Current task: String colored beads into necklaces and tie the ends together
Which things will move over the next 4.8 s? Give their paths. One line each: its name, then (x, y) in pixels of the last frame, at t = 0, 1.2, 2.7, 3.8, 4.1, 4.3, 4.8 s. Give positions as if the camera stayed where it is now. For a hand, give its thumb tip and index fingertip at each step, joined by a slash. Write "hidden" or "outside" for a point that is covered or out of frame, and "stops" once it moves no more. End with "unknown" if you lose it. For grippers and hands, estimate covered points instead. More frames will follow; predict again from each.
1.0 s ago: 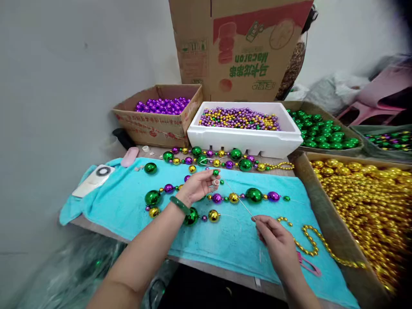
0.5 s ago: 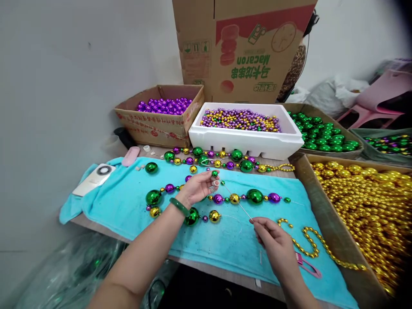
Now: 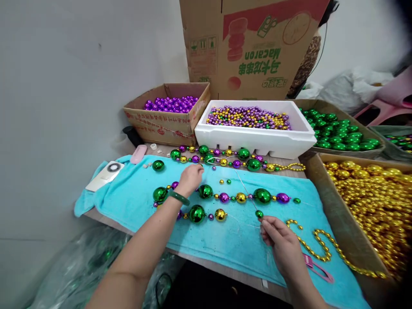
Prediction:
long beading needle: (248, 194) (239, 205) (252, 196) (246, 198) (246, 199) stops
small green bead: (259, 214) (250, 219) (264, 213) (260, 216) stops
large purple bead: hidden (215, 174) (257, 203) (252, 205) (252, 206) (247, 207) (250, 206)
small gold bead: (221, 181) (221, 181) hidden (228, 173) (227, 174) (229, 181) (243, 197)
left hand: (204, 172)/(206, 173) (214, 168)/(215, 173) (235, 187)/(233, 186) (226, 173)/(232, 169) (225, 174)/(231, 171) (231, 183)/(238, 176) (165, 166)/(161, 162)
right hand: (262, 220)/(260, 222) (254, 224)/(253, 228) (267, 219)/(264, 222) (265, 223)/(262, 224) (264, 224)/(261, 225) (259, 222)/(258, 225) (260, 221)/(260, 224)

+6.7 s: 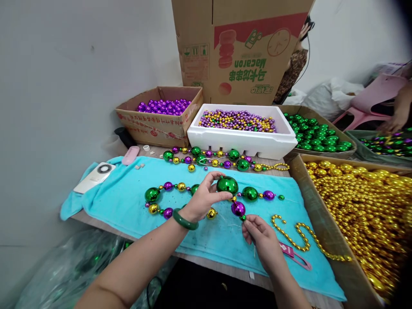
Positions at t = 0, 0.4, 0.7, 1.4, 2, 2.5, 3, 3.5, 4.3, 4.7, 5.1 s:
long beading needle: (234, 200) (239, 202) (242, 194) (266, 168) (401, 151) (295, 168) (291, 170) (284, 171) (289, 173) (284, 187) (271, 178)
small green bead: (243, 217) (242, 221) hidden hidden hidden hidden (201, 202) stops
large purple bead: (238, 209) (240, 213) hidden hidden (215, 214) (212, 208) (209, 201) stops
small gold bead: (234, 199) (239, 205) hidden hidden (219, 204) stops
large green bead: (227, 186) (237, 193) (236, 216) (242, 224) (229, 207) stops
left hand: (232, 196)/(225, 178) (237, 179)/(239, 181) (248, 176)/(252, 180) (256, 251)/(256, 210) (207, 219)/(208, 216) (213, 211)/(214, 209) (253, 226)/(252, 219) (255, 234)/(243, 206) (254, 238)/(245, 216) (244, 231)/(250, 235) (220, 229)/(221, 231)
right hand: (244, 219)/(244, 221) (242, 227)/(242, 219) (260, 214)/(258, 203) (265, 211)/(261, 209) (362, 204)/(363, 209) (287, 201)/(286, 202) (287, 205)/(284, 207) (282, 206)/(278, 207) (286, 212)/(283, 212) (288, 211)/(286, 211) (267, 204)/(268, 206)

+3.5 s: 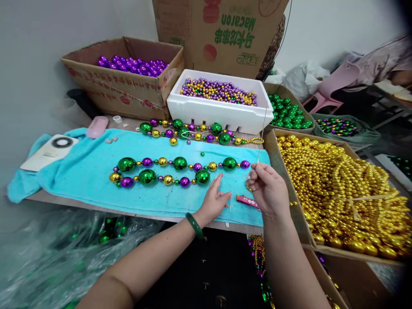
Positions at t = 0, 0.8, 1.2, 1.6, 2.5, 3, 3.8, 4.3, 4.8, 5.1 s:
long beading needle: (262, 136) (266, 136) (260, 151) (250, 144) (345, 149) (266, 140) (225, 162) (221, 161) (223, 165) (224, 160)
small purple bead: (189, 142) (189, 142) (189, 142) (189, 142) (189, 142) (193, 139) (205, 133) (205, 135) (204, 136) (230, 168)
left hand: (232, 194)/(223, 173) (231, 196)/(225, 181) (223, 192)/(228, 195) (202, 193)/(203, 195) (145, 180)/(146, 168) (187, 144)/(189, 144) (203, 131)/(209, 131) (204, 136)/(209, 131) (205, 140)/(211, 132) (182, 126)/(184, 126)
right hand: (256, 166)/(253, 167) (260, 169)/(257, 171) (261, 170)/(258, 172) (244, 167)/(244, 169) (324, 170)/(324, 176) (266, 164)/(263, 162) (238, 180)/(234, 181) stops

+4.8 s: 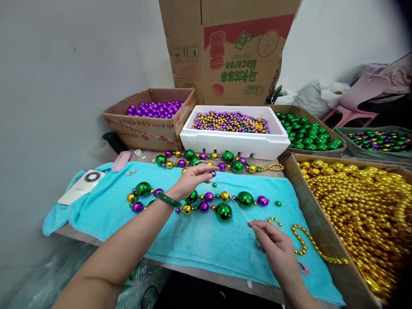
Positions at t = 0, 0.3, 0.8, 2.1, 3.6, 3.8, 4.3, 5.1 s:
small purple bead: (214, 173) (245, 207) (245, 219) (242, 219) (250, 218) stops
large gold bead: (184, 171) (184, 171) (197, 169) (217, 180) (233, 185) (233, 185) (234, 185) (227, 180)
left hand: (214, 178)/(220, 169) (193, 160)/(195, 159) (199, 166)/(200, 171) (222, 182)/(214, 174) (239, 193)/(234, 178) (240, 195)/(235, 179) (240, 196)/(236, 179) (232, 184)/(229, 173)

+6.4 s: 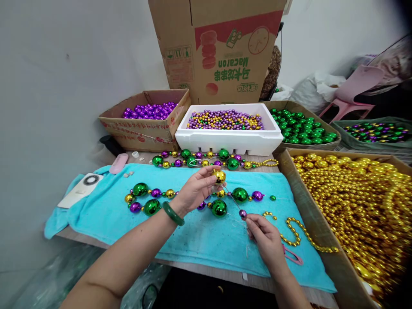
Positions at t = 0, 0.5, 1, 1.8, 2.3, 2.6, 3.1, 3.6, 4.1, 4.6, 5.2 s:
long beading needle: (233, 198) (240, 210) (232, 205) (227, 201) (227, 201) (227, 200) (226, 198) (228, 199) (229, 201) (230, 207) (234, 215)
large gold bead: (219, 177) (233, 199) (216, 190) (207, 176) (208, 177) (207, 176) (206, 176) (208, 177) (210, 178) (215, 190) (223, 212)
left hand: (218, 178)/(220, 169) (231, 209)/(241, 191) (226, 203)/(221, 169) (208, 178)/(206, 167) (210, 180)/(207, 169) (209, 180)/(207, 168) (210, 183)/(206, 169) (212, 183)/(208, 170) (210, 185)/(209, 169) (218, 197)/(218, 180) (223, 227)/(231, 204)
right hand: (246, 220)/(243, 220) (246, 217)/(241, 219) (245, 219)/(241, 222) (244, 225)/(240, 225) (243, 223)/(239, 223) (244, 222)/(238, 222) (243, 221)/(238, 221) (244, 220)/(239, 220) (243, 221)/(240, 223) (241, 221)/(238, 223) (239, 220)/(235, 224)

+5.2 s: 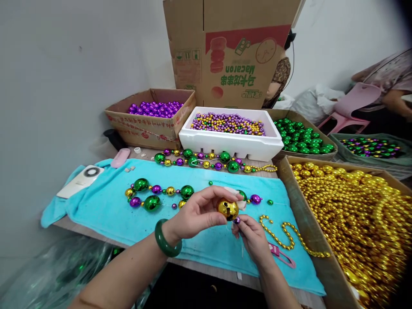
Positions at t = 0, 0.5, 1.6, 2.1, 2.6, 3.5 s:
long beading needle: (233, 215) (228, 198) (232, 196) (231, 198) (230, 194) (302, 181)
small purple bead: (237, 221) hidden (246, 216) (244, 220) (235, 222) hidden
large gold bead: (228, 209) (233, 215) (239, 206) (237, 210) (233, 213) (233, 232)
small green bead: (210, 183) (210, 183) (216, 174) (212, 176) (230, 203) (239, 238)
left hand: (227, 222)/(236, 202) (236, 227)/(243, 208) (214, 173)/(219, 170) (212, 174)/(217, 171) (234, 187)/(232, 191) (243, 255)/(246, 215)
right hand: (237, 221)/(234, 224) (236, 222)/(233, 226) (249, 222)/(247, 226) (248, 225)/(246, 228) (232, 228)/(232, 220) (305, 209)/(293, 204)

